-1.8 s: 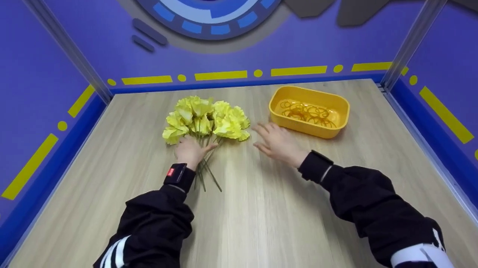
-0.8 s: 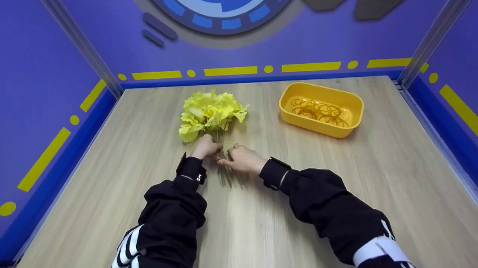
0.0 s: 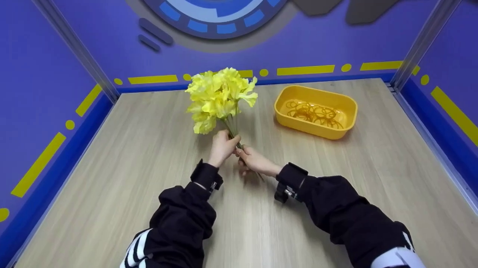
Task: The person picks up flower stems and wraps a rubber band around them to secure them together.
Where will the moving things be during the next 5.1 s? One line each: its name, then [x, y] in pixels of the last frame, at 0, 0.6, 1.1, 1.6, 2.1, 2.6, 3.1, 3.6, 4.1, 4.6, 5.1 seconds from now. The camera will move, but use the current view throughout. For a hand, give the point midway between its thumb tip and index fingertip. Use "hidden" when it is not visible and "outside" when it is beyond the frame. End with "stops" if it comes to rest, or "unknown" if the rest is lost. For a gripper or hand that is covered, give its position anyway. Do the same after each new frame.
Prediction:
bunch of yellow flowers: [223, 110] [221, 111] [218, 107] [211, 105] [211, 104] [212, 111] [216, 115] [222, 120] [222, 123] [227, 125] [224, 121]
left hand: [239, 141] [243, 126] [238, 116] [230, 114] [233, 116] [239, 120] [239, 122] [250, 130] [246, 131] [251, 138] [248, 133]
right hand: [238, 156] [258, 160] [261, 158] [270, 143] [264, 141] [262, 149] [269, 148] [274, 152] [315, 115] [327, 119] [321, 121]

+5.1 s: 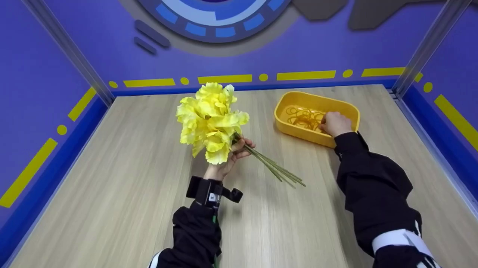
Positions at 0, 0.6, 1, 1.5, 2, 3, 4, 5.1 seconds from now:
bunch of yellow flowers: [222, 130] [219, 131] [220, 132] [219, 132] [219, 133] [215, 135] [238, 133] [213, 133]
thin orange rubber band: hidden hidden [336, 110] [317, 152] [307, 151] [303, 148] hidden [261, 140]
left hand: [247, 143] [246, 139] [248, 138] [248, 135] [250, 136] [247, 136] [268, 144] [239, 124]
right hand: [322, 128] [329, 117] [338, 112] [322, 141] [309, 143] [306, 141] [262, 151] [267, 165]

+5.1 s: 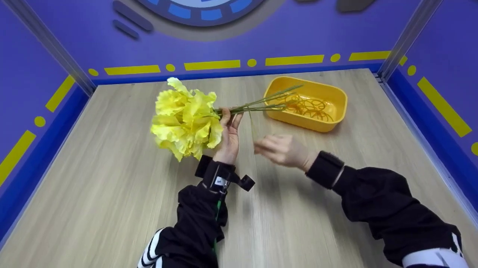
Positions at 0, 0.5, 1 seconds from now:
bunch of yellow flowers: [202, 119] [219, 116] hidden
thin orange rubber band: [251, 125] [259, 140] hidden
left hand: [229, 109] [237, 132] unknown
right hand: [258, 150] [255, 176] unknown

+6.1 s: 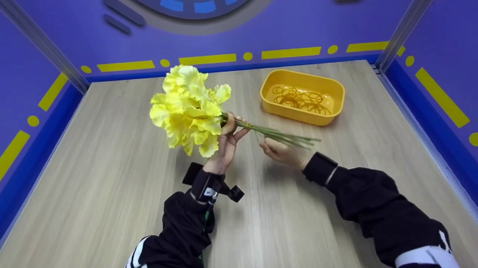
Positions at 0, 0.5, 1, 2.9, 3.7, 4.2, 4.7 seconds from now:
bunch of yellow flowers: [203, 115] [198, 117] hidden [217, 122] [209, 126] [225, 116] [234, 117]
thin orange rubber band: [255, 134] [247, 140] [269, 136] [258, 142] [250, 125] [256, 137] [262, 152]
left hand: [237, 119] [227, 132] unknown
right hand: [266, 146] [251, 156] [300, 123] [282, 118] [267, 147] [263, 151] [281, 149]

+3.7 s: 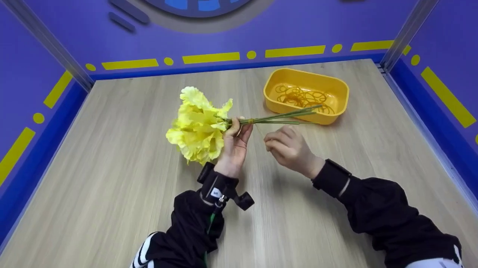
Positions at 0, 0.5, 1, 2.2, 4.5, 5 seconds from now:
bunch of yellow flowers: [213, 124] [228, 115] [237, 114] [231, 136] [203, 138] [204, 138]
thin orange rubber band: [253, 123] [259, 135] [266, 150] [275, 170] [269, 165] [269, 164]
left hand: [240, 121] [245, 136] [262, 137] [260, 164] [234, 158] [236, 161]
right hand: [271, 145] [267, 149] [284, 147] [290, 186] [309, 182] [317, 173]

